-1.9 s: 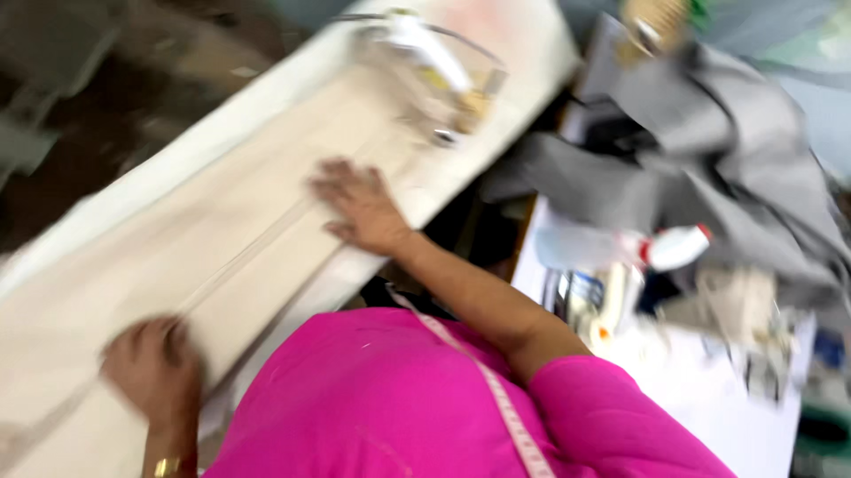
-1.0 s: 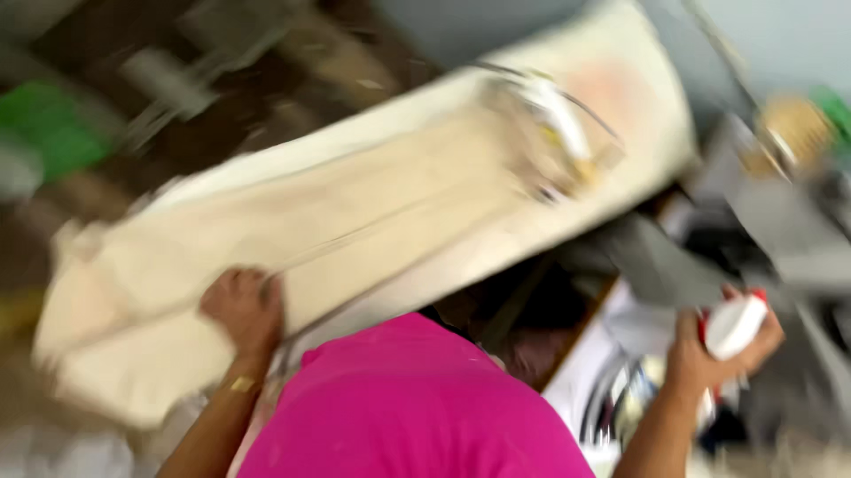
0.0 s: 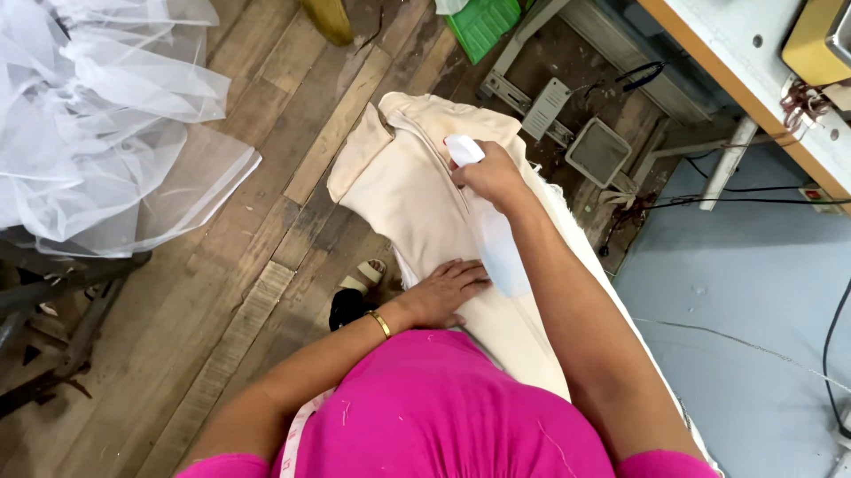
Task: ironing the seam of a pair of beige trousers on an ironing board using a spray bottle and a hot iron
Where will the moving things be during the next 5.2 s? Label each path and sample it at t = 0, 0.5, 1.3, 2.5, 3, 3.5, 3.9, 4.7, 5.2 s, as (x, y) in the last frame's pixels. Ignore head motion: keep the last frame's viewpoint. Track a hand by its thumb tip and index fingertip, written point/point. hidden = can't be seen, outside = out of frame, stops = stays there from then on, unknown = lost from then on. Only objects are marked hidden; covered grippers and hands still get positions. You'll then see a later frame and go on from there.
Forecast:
translucent spray bottle with white and red head: (492, 232) (491, 277) (494, 304) (486, 364) (481, 381) (492, 432) (489, 459) (496, 466) (474, 438)
beige trousers: (452, 226) (452, 226) (452, 226) (452, 226) (452, 226) (532, 272) (514, 264) (512, 274) (520, 276)
left hand: (462, 323)/(488, 285) (456, 296)/(474, 290) (431, 219)/(457, 195) (477, 279)/(497, 255) (492, 304)/(519, 288) (510, 331)/(537, 314) (491, 306)/(519, 290) (505, 349)/(541, 334) (510, 356)/(546, 346)
right hand: (448, 183)/(449, 159) (473, 229)/(478, 209) (486, 256)/(480, 238) (512, 327)/(514, 309) (524, 340)/(530, 323) (560, 399)/(565, 387) (574, 433)/(581, 425) (587, 458)/(593, 455) (563, 422)/(568, 410)

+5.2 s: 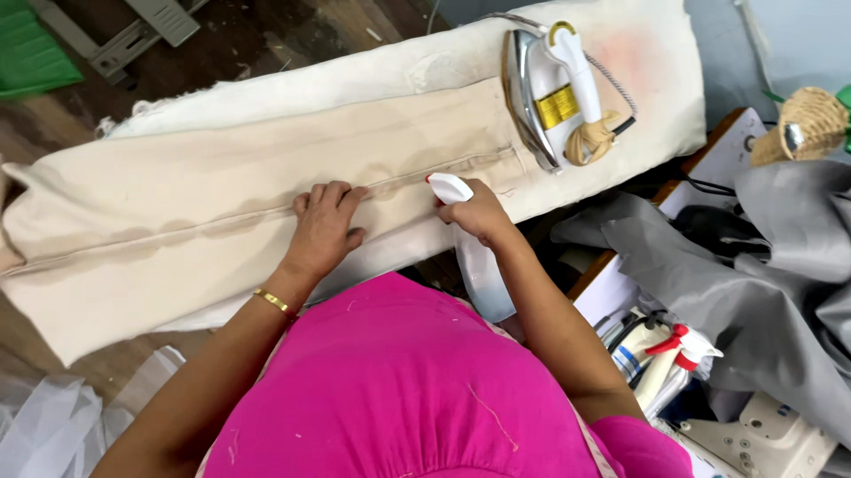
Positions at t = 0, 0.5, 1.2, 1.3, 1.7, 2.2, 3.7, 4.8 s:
translucent spray bottle with white and red head: (476, 259) (450, 262) (421, 234) (421, 232) (389, 234) (369, 231) (283, 235) (465, 245)
beige trousers: (259, 206) (260, 205) (254, 205) (252, 204) (250, 205) (251, 209) (213, 212) (242, 205)
left hand: (360, 236)/(362, 192) (361, 236)/(365, 198) (324, 230)/(321, 198) (307, 237)/(300, 207) (303, 248)/(302, 217) (239, 259)/(228, 231) (247, 264)/(206, 240) (354, 228)/(369, 197)
right hand: (435, 217)/(435, 198) (399, 232)/(393, 210) (372, 210)/(363, 197) (372, 213)/(364, 200) (335, 224)/(326, 208) (315, 234)/(302, 222) (221, 256)/(210, 238) (418, 213)/(416, 197)

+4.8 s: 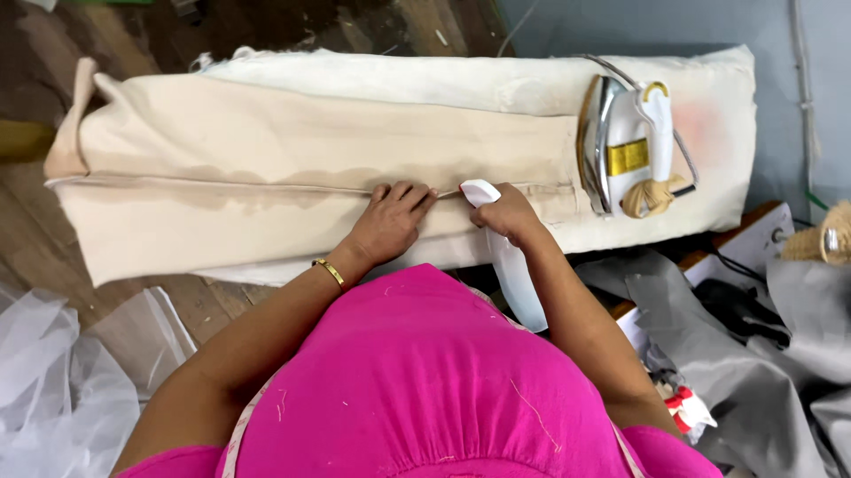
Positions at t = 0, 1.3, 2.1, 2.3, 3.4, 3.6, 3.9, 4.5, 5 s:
translucent spray bottle with white and red head: (511, 266) (567, 286) (577, 262) (577, 286) outside outside outside outside outside
beige trousers: (312, 173) (333, 182) stops
left hand: (410, 222)/(433, 197) (496, 227)/(539, 212) (493, 228)/(539, 213) (492, 229)/(538, 214) (488, 233)/(540, 213) (489, 230)/(542, 213) (486, 237)/(541, 214) (472, 232)/(526, 219) (527, 187)/(539, 184)
right hand: (474, 223)/(474, 208) (568, 230)/(577, 218) (574, 199)/(593, 182) (563, 228)/(569, 213) outside outside outside (689, 379)/(699, 374) (544, 237)/(561, 212)

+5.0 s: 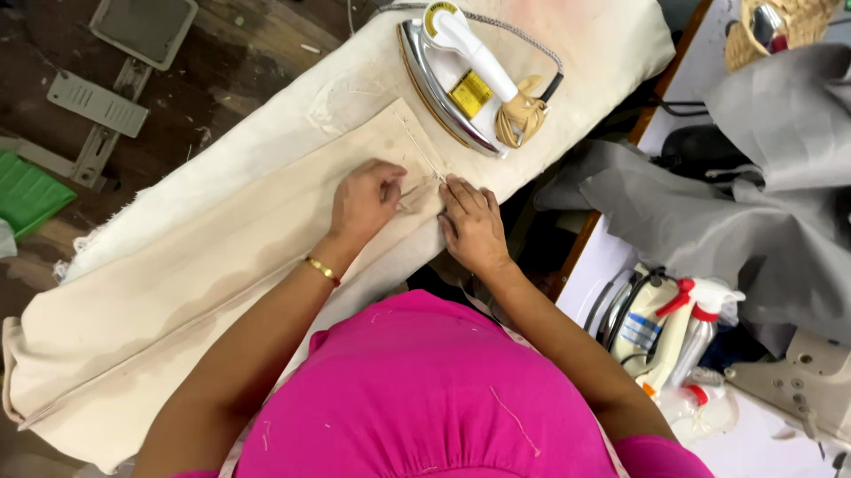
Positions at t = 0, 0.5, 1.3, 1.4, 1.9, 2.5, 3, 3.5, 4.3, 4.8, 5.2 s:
beige trousers: (219, 292) (238, 275) (237, 273) (238, 273) (229, 274) (234, 273) (245, 272) (244, 265) (233, 280) (218, 293) (215, 296)
left hand: (396, 184)/(405, 173) (382, 128)/(381, 129) (367, 117)/(360, 102) (387, 133)/(379, 115) (363, 150)/(358, 150) (365, 106)/(366, 107) (425, 189)/(425, 185) (386, 197)/(382, 188) (372, 229)/(361, 217) (372, 229)/(363, 218) (370, 227)/(369, 224)
right hand: (442, 219)/(441, 187) (449, 217)/(443, 187) (451, 216)/(442, 186) (451, 216)/(442, 186) (452, 215)/(442, 185) (452, 216)/(442, 186) (451, 214)/(440, 185) (451, 213)/(440, 185) (415, 200)/(404, 192) (410, 201)/(401, 188) (398, 208)/(384, 209)

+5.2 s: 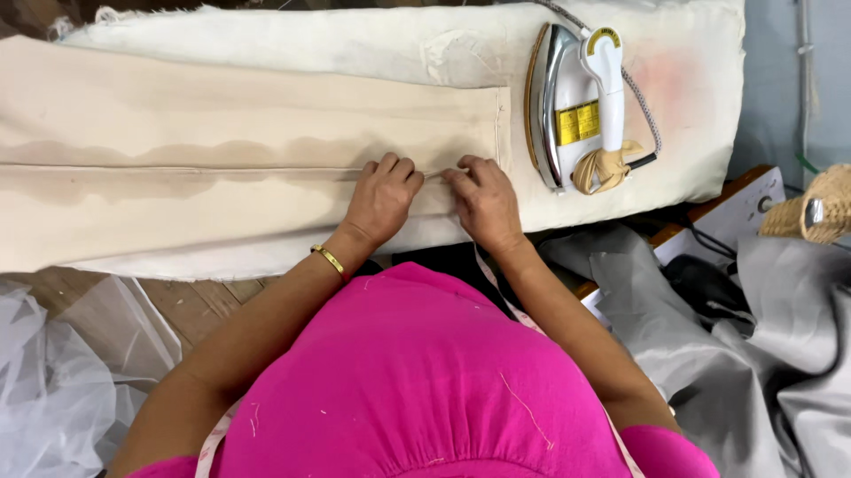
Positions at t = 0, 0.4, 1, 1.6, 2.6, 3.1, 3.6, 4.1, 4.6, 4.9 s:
white and chrome iron with yellow label: (578, 112) (578, 112) (578, 112) (578, 112) (548, 176) (508, 170) (504, 185) (506, 186) (479, 182) (470, 180)
beige trousers: (246, 159) (242, 161) (249, 170) (250, 167) (256, 168) (242, 178) (247, 176) (248, 176) (240, 179) (238, 178)
left hand: (415, 185)/(416, 182) (412, 187)/(418, 188) (419, 192)/(430, 184) (424, 196)/(435, 187) (423, 197)/(435, 183) (412, 199)/(424, 186) (402, 201)/(403, 183) (404, 201)/(404, 184) (401, 206)/(391, 181) (393, 206)/(371, 173)
right hand: (456, 184)/(445, 177) (456, 188)/(447, 180) (462, 192)/(458, 185) (578, 99)/(600, 73) (552, 160)/(564, 177) (495, 156)/(515, 168) (508, 193)/(532, 196) (509, 199)/(541, 197) (476, 197)/(509, 191) (461, 196)/(492, 192)

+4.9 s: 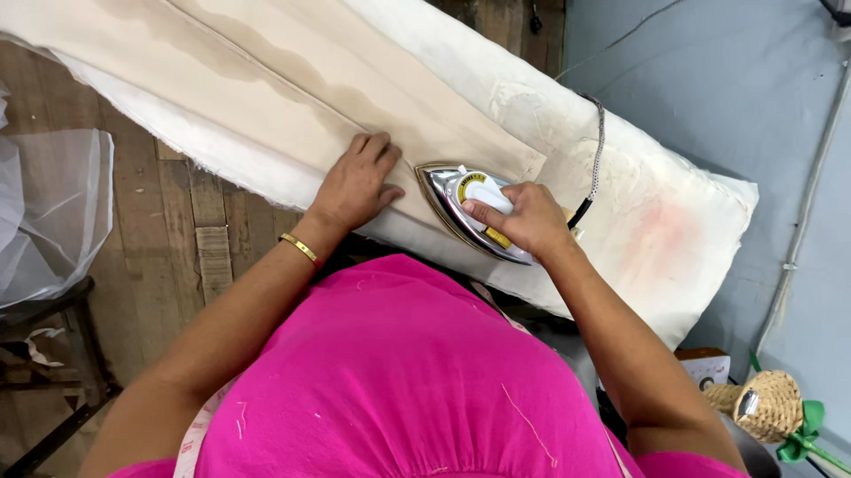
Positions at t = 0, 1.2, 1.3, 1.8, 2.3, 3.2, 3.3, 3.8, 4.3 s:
white and chrome iron with yellow label: (479, 208) (464, 201) (466, 198) (458, 191) (478, 204) (475, 201) (473, 201) (459, 191) (448, 184)
left hand: (401, 193)/(400, 154) (346, 166)/(341, 150) (342, 164)/(335, 150) (358, 151)/(366, 143) (390, 158)/(384, 163) (382, 152)/(383, 156) (382, 152)/(382, 156) (382, 150)/(380, 156) (365, 142)/(362, 140)
right hand: (467, 211)/(493, 225) (454, 202)/(484, 217) (455, 201)/(486, 216) (451, 196)/(484, 209) (466, 210)/(497, 225) (467, 204)/(495, 214) (462, 204)/(491, 214) (449, 194)/(478, 203) (436, 188)/(470, 199)

